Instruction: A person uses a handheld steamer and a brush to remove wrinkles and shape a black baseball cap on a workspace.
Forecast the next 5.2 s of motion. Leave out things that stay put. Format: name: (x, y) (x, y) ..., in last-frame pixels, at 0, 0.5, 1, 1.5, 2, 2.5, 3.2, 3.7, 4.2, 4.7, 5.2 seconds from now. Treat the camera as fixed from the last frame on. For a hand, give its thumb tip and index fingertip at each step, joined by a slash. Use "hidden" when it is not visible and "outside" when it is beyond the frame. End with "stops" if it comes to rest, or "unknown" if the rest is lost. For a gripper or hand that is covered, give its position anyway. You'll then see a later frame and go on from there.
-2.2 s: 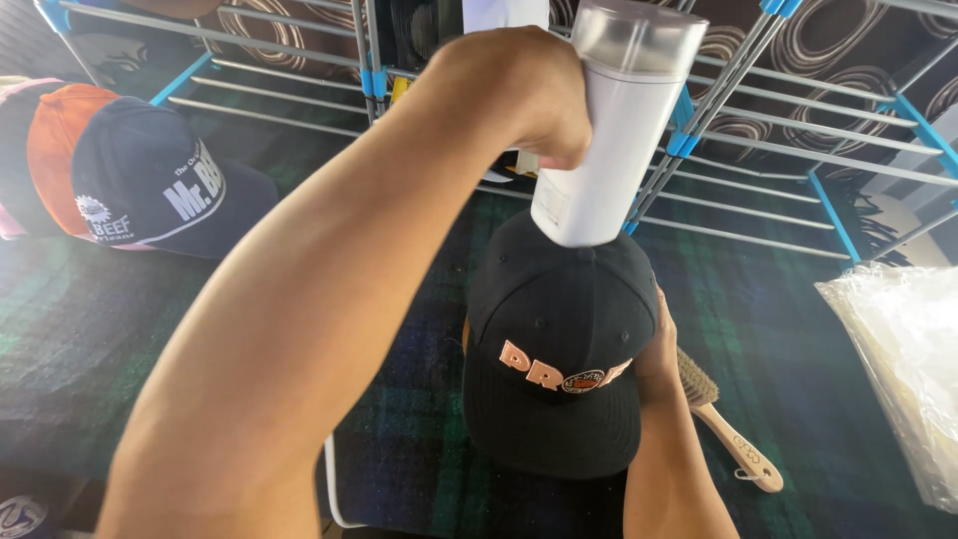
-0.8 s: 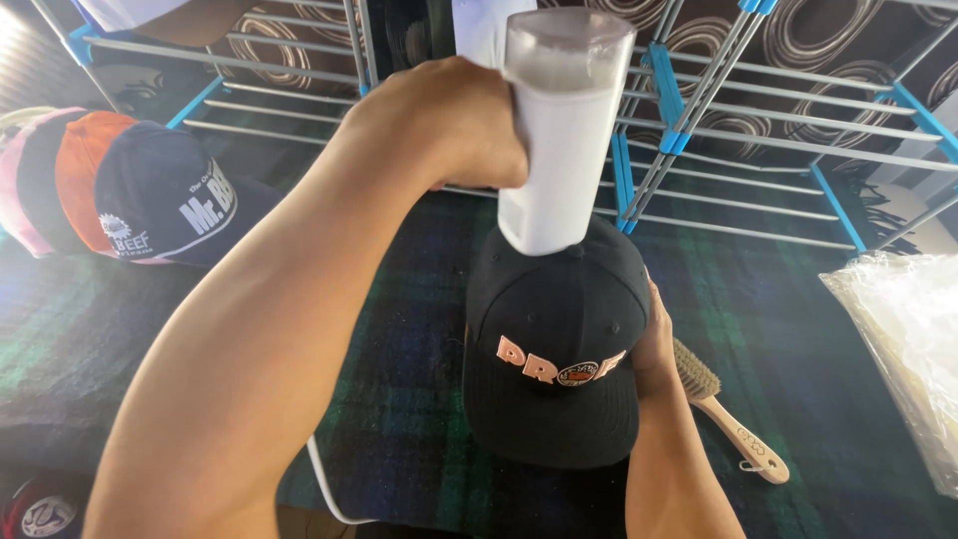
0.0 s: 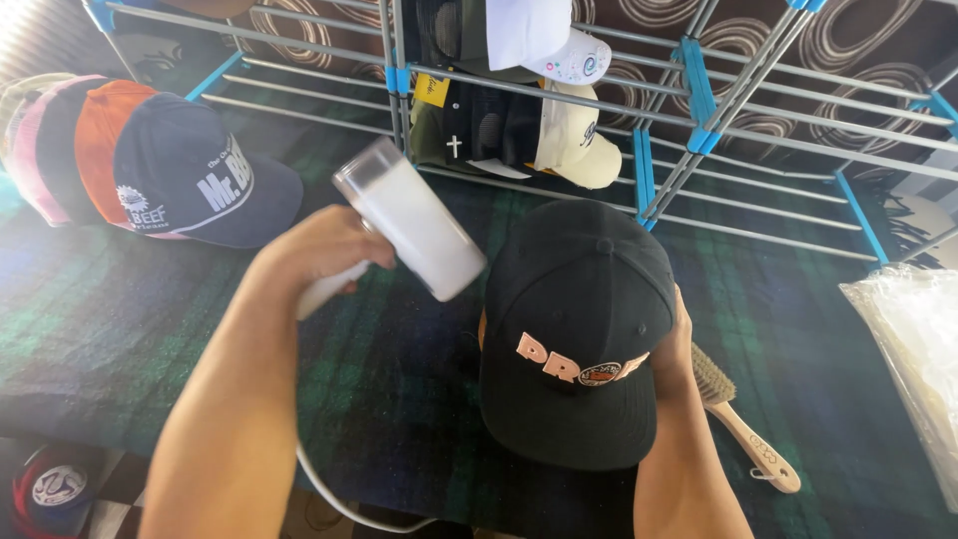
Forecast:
white handheld steamer: (410, 223) (531, 146) (402, 299) (593, 114) (618, 111) (693, 63) outside (698, 122) (643, 156) (742, 183) (698, 144)
left hand: (404, 266)/(378, 252) (525, 190)/(472, 171) (409, 353)/(411, 354) (547, 166)/(536, 113) (570, 129)/(558, 104) (632, 97)/(595, 49) (875, 469)/outside (517, 453)/(495, 409) (532, 461)/(503, 408) stops
right hand: (673, 290)/(659, 267) (674, 292)/(658, 271) (668, 300)/(658, 274) (664, 302)/(649, 284) (661, 291)/(638, 282) (761, 291)/(737, 210) outside (733, 166)/(725, 130) (670, 156)/(685, 183) (777, 196)/(782, 225) (733, 178)/(721, 150)

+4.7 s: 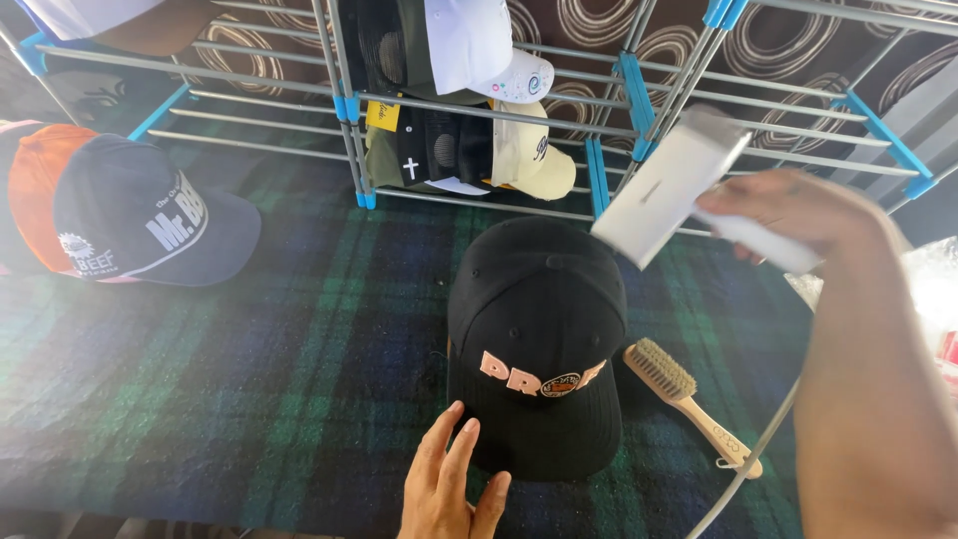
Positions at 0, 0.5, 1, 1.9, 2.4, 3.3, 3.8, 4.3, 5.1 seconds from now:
white handheld steamer: (674, 189) (624, 158) (684, 275) (633, 238) (728, 266) (680, 224) (665, 292) (680, 183) (725, 186)
left hand: (503, 472)/(471, 422) (500, 476)/(469, 424) (501, 477)/(479, 426) (474, 455)/(479, 423) (488, 453)/(480, 426) (463, 454)/(477, 427) (458, 461)/(477, 426) (463, 457)/(477, 425) (469, 457)/(477, 421)
right hand: (704, 199)/(713, 225) (656, 188)/(647, 162) (700, 293)/(696, 316) (643, 251)/(651, 283) (734, 301)/(726, 317) (700, 249)/(693, 271) (673, 305)/(678, 334) (714, 222)/(719, 199) (740, 229)/(745, 212)

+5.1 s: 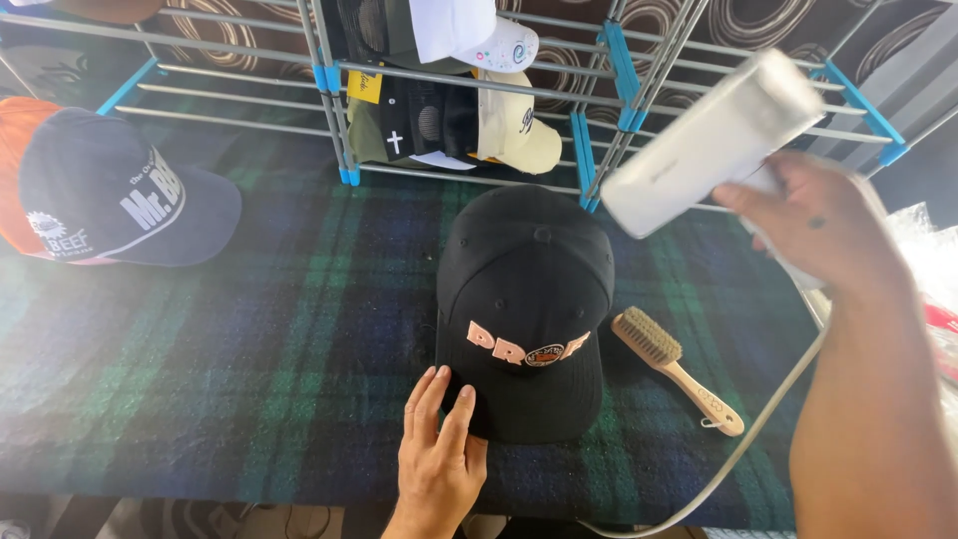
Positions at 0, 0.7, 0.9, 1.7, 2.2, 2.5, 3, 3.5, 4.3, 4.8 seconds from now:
white handheld steamer: (711, 147) (529, 93) (566, 102) (732, 203) (668, 250) (653, 429) (720, 287) (769, 301) (739, 278) (707, 313)
right hand: (726, 188)/(731, 172) (563, 103)/(568, 85) (591, 109)/(610, 127) (742, 246)/(747, 240) (663, 340)/(702, 286) (680, 491)/(703, 462) (703, 344)/(768, 286) (739, 352)/(759, 326) (727, 318)/(729, 305) (713, 350)/(711, 336)

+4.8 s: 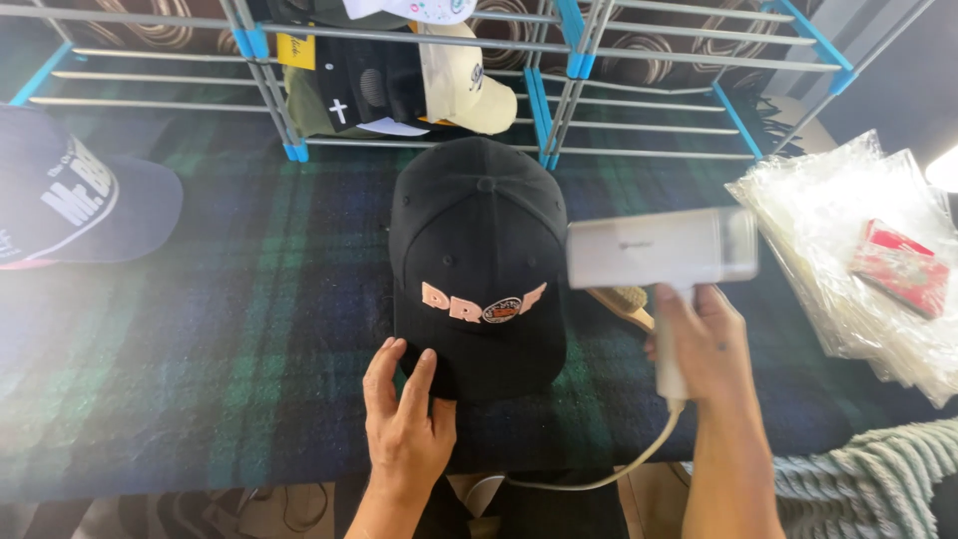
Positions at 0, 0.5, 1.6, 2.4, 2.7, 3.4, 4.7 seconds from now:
white handheld steamer: (662, 252) (597, 135) (280, 205) (404, 58) (314, 158) (306, 246) (288, 409)
left hand: (435, 379)/(431, 355) (430, 384)/(432, 353) (408, 264)/(376, 254) (368, 75)/(359, 80) (298, 198)/(304, 208) (314, 302)/(319, 282) (365, 490)/(357, 469)
right hand: (667, 287)/(668, 276) (618, 154)/(618, 175) (368, 395)/(341, 328) (547, 359)/(545, 327) (541, 351)/(538, 318) (553, 332)/(560, 303) (641, 326)/(663, 291)

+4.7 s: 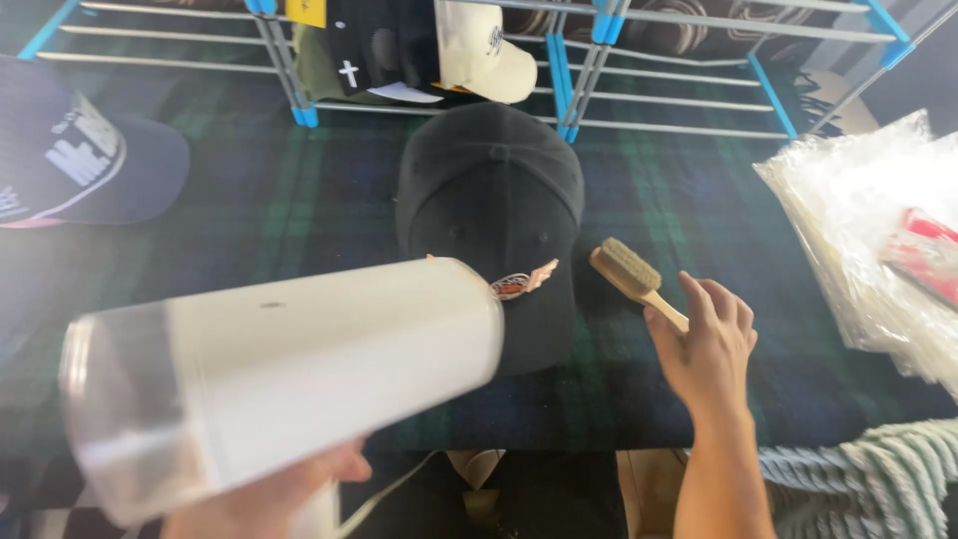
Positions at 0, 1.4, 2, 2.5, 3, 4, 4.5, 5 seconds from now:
white handheld steamer: (292, 382) (655, 186) stops
wooden brush: (650, 295) (650, 143) (506, 68) (573, 78) (564, 92) (551, 114) (595, 154) (607, 232)
left hand: (367, 465)/(360, 444) (672, 396)/(685, 382) (434, 369)/(428, 347) (436, 370)/(430, 349) (432, 365)/(431, 349) (431, 370)/(429, 352) stops
right hand: (656, 313)/(681, 277) (690, 208)/(703, 160) (535, 66)/(528, 75) (632, 117)/(618, 81) (556, 157)/(557, 174) (582, 129)/(571, 130) (636, 213)/(626, 173) (612, 289)/(620, 245)

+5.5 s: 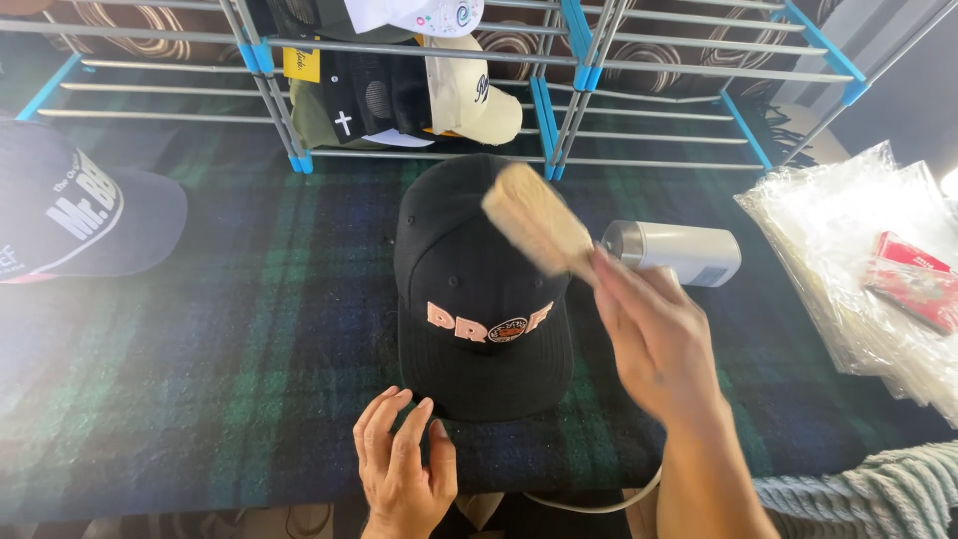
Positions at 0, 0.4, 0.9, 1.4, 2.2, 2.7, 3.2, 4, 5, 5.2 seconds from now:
wooden brush: (560, 244) (585, 271) (613, 301) (637, 327) (503, 156) (368, 211) (365, 222) (386, 339) (532, 321) (532, 258)
left hand: (434, 420)/(428, 405) (435, 421)/(430, 403) (435, 422)/(430, 403) (423, 423)/(429, 402) (496, 183)/(483, 128) (352, 216)/(352, 232) (349, 230)/(337, 210) (391, 373)/(357, 328) (480, 375)/(533, 306) (520, 304)/(564, 237)
right hand: (604, 296)/(598, 256) (579, 251)/(574, 253) (582, 258)/(573, 255) (651, 379)/(651, 353) (555, 398)/(558, 366) (583, 383)/(585, 360) (578, 382)/(579, 359) (632, 355)/(637, 338) (584, 379)/(579, 347) (583, 382)/(578, 348)

